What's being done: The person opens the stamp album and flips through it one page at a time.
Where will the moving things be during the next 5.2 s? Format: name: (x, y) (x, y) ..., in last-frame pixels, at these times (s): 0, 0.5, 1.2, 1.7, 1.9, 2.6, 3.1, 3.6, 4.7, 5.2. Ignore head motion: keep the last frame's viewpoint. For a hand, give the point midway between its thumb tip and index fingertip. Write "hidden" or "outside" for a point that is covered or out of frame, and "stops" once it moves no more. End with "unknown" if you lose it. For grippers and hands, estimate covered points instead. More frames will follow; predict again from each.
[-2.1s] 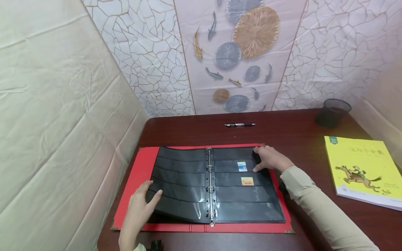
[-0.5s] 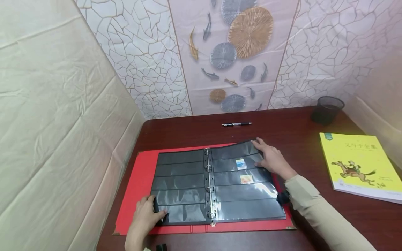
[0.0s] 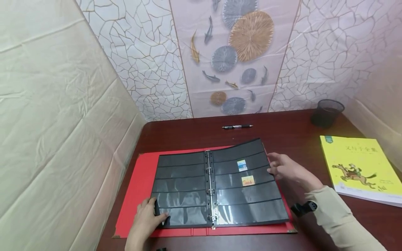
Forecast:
black album page with blue and orange stamps: (246, 183) (245, 180) (239, 174) (230, 171) (227, 169) (208, 173) (197, 173) (195, 173) (182, 177) (178, 182)
left hand: (166, 205) (167, 204) (172, 186) (182, 171) (185, 166) (195, 158) (195, 164) (194, 166) (168, 178) (161, 183)
right hand: (271, 162) (269, 162) (257, 149) (242, 141) (235, 138) (202, 139) (194, 141) (226, 135) (252, 156) (252, 159)

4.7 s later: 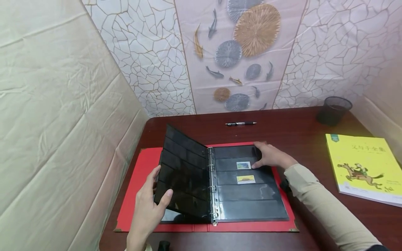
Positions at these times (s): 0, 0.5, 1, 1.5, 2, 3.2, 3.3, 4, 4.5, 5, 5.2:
black album page with blue and orange stamps: (184, 174) (171, 179) (179, 177) (182, 180) (175, 187) stops
black album page with green and yellow stamps: (247, 182) (247, 182) (247, 182) (247, 182) (248, 181) (247, 176) (246, 175) (238, 170) (230, 168) (218, 170) (214, 171)
left hand: (171, 176) (163, 180) (161, 187) (164, 197) (164, 200) (165, 199) (165, 198) (167, 186) (178, 170) (201, 157) (207, 157)
right hand: (255, 154) (255, 157) (254, 158) (256, 158) (263, 146) (269, 155) (267, 154) (253, 143) (239, 137) (216, 137) (210, 138)

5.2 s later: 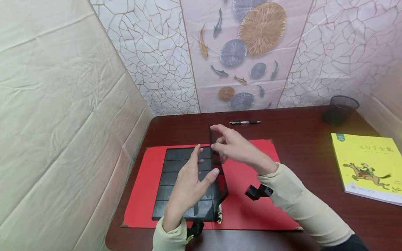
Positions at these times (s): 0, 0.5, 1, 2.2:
black album page with green and yellow stamps: (219, 169) (213, 168) (210, 170) (189, 174)
left hand: (212, 155) (214, 156) (212, 163) (178, 171)
right hand: (215, 137) (211, 136) (232, 134) (248, 153)

